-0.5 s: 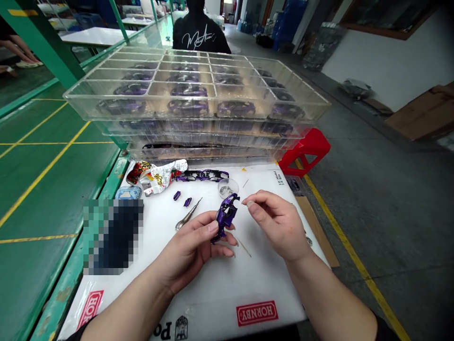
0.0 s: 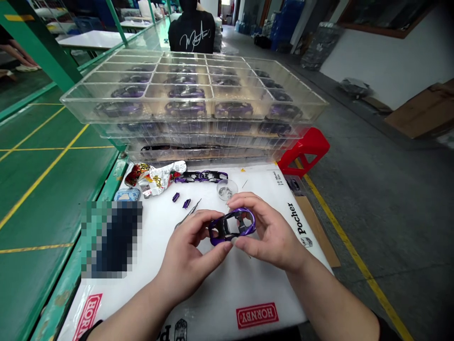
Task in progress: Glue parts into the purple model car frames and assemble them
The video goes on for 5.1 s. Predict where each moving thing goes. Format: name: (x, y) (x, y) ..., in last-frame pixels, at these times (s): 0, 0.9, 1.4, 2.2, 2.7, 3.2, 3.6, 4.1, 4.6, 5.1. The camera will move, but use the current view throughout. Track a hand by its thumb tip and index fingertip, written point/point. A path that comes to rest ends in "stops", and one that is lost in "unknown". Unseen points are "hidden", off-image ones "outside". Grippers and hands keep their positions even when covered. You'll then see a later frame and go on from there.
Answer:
purple model car body: (233, 226) (236, 235) (238, 238) (227, 226) (227, 225) (224, 216) (260, 158) (241, 69) (225, 91) hidden
left hand: (229, 241)/(224, 219) (229, 252)/(227, 224) (229, 256)/(228, 228) (224, 246)/(210, 210) (227, 249)/(211, 214) (216, 229)/(212, 206) (213, 219)/(214, 211) (214, 218)/(219, 209) (216, 222)/(224, 212) (221, 227)/(229, 219)
right hand: (233, 243)/(232, 208) (233, 261)/(233, 220) (231, 263)/(233, 225) (243, 239)/(238, 203) (246, 236)/(242, 202) (246, 211)/(246, 210) (297, 158)/(282, 161) (246, 42)/(250, 55) (223, 81)/(237, 90) (203, 96)/(227, 103)

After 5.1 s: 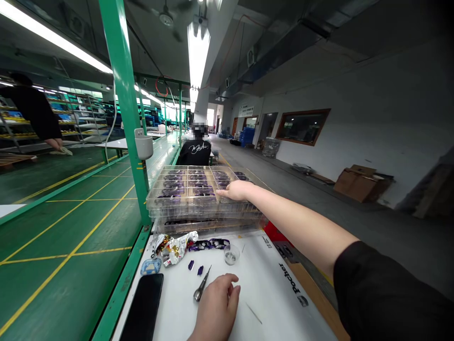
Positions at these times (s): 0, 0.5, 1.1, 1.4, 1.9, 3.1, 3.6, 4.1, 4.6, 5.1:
purple model car body: (226, 196) (228, 192) (237, 268) (234, 281) (234, 282) (240, 282) (240, 285) (237, 282) (235, 284) (233, 286)
left hand: (235, 286)/(239, 281) (235, 286)/(238, 283) (225, 266)/(228, 272) (237, 277)/(234, 274) (235, 276)/(235, 273) (236, 278)/(237, 274) (235, 280)/(237, 278) (237, 280)/(234, 274) (237, 280)/(235, 273) (233, 276)/(231, 269)
right hand: (217, 192)/(228, 194) (221, 186)/(230, 191) (233, 275)/(233, 261) (233, 287)/(227, 265) (236, 280)/(230, 270) (241, 271)/(232, 268) (240, 271)/(230, 274) (239, 274)/(232, 271) stops

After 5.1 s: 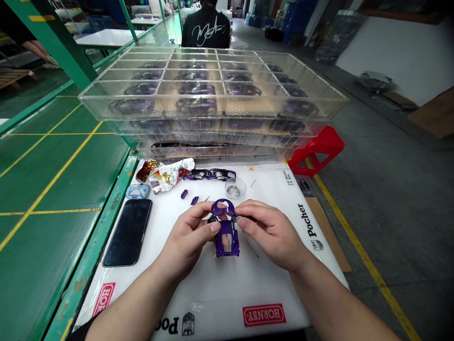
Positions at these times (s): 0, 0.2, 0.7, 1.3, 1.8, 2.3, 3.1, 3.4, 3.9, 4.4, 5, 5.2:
purple model car body: (225, 227) (224, 228) (223, 227) (234, 234) (234, 234) (236, 231) (234, 229) (234, 228) (233, 225) stops
thin wooden toothpick: (253, 183) (253, 183) (253, 183) (256, 182) (258, 178) (240, 187) (242, 187) (242, 186) (246, 186) (242, 202) stops
left hand: (223, 224)/(224, 210) (222, 224)/(223, 210) (220, 221)/(222, 210) (239, 230)/(235, 226) (240, 231)/(236, 226) (243, 234)/(237, 226) (242, 226)/(239, 224) (239, 224)/(237, 222) (236, 222)/(234, 220) (233, 221)/(231, 220) (233, 222)/(228, 219) (234, 222)/(228, 219)
right hand: (236, 219)/(228, 218) (237, 220)/(226, 218) (237, 217)/(225, 215) (257, 178)/(256, 179) (263, 177)/(262, 180) (244, 186)/(243, 187) (247, 184)/(247, 185) (248, 184)/(249, 186) (251, 182)/(254, 184) (249, 195)/(251, 196) (246, 197)/(247, 200) (246, 197)/(247, 200)

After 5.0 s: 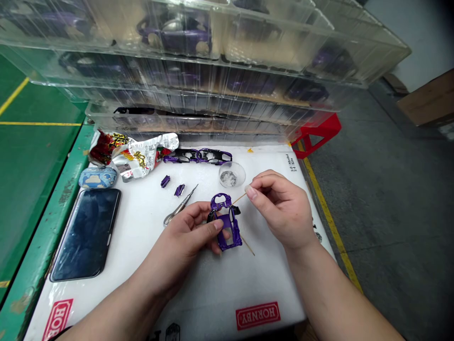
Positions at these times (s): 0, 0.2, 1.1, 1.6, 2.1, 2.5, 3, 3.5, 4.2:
thin wooden toothpick: (240, 198) (239, 198) (247, 182) (237, 177) (244, 173) (244, 173) (247, 181) (228, 206) (225, 207)
right hand: (247, 190)/(248, 193) (247, 190)/(248, 193) (256, 180)/(256, 181) (242, 177)/(241, 178) (254, 171)/(254, 171) (254, 171)/(254, 171) (256, 178)/(256, 177) (237, 202)/(238, 204) (232, 203)/(233, 205)

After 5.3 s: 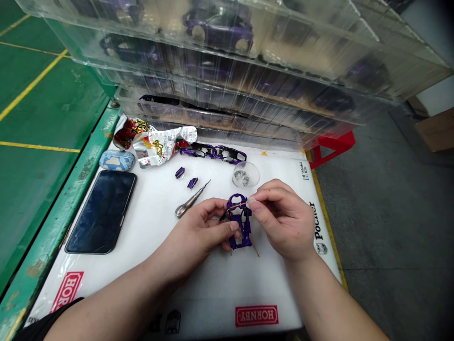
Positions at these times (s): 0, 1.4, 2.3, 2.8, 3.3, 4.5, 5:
purple model car body: (239, 222) (248, 232) (246, 226) (227, 200) (227, 200) (251, 236) (249, 237)
thin wooden toothpick: (240, 205) (269, 174) stops
wooden toothpick: (255, 248) (255, 248) (255, 248) hidden hidden (252, 222) (242, 221)
left hand: (250, 224)/(240, 215) (258, 238)/(246, 218) (251, 232)/(236, 206) (231, 208)/(212, 187) (233, 208)/(222, 195) (262, 248)/(248, 225) (255, 233)/(247, 222)
right hand: (251, 202)/(252, 203) (283, 185)/(268, 186) (272, 194)/(261, 195) (255, 239)/(254, 244) (258, 251)/(254, 257) (257, 216)/(259, 221) (256, 214)/(254, 219)

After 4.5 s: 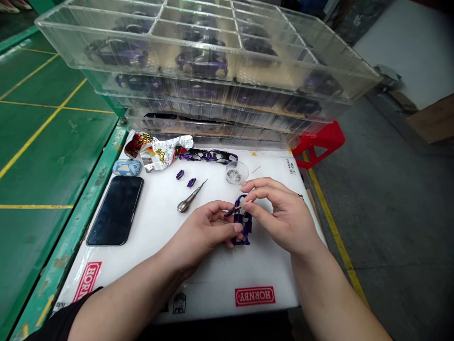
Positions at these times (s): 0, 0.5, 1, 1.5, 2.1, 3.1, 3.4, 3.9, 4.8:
purple model car body: (241, 220) (240, 222) (239, 219) (240, 219) (242, 219) (241, 224) (242, 220) (233, 201) (241, 211)
wooden toothpick: (240, 207) (232, 207) (234, 204) (237, 205) (245, 198) (248, 203) (247, 202) (254, 189) (250, 192)
left hand: (249, 227)/(240, 213) (243, 216)/(239, 211) (225, 208)/(235, 211) (230, 209)/(236, 212) (244, 215)/(241, 211) (249, 218)/(241, 217) (250, 224)/(240, 214) (239, 211)/(231, 196) (244, 222)/(239, 203)
right hand: (244, 201)/(245, 205) (243, 201)/(241, 204) (245, 199)/(244, 202) (245, 199)/(244, 202) (250, 198)/(249, 200) (248, 201)/(250, 202) (248, 200)/(249, 201) (263, 189)/(263, 190) (259, 194)/(259, 192)

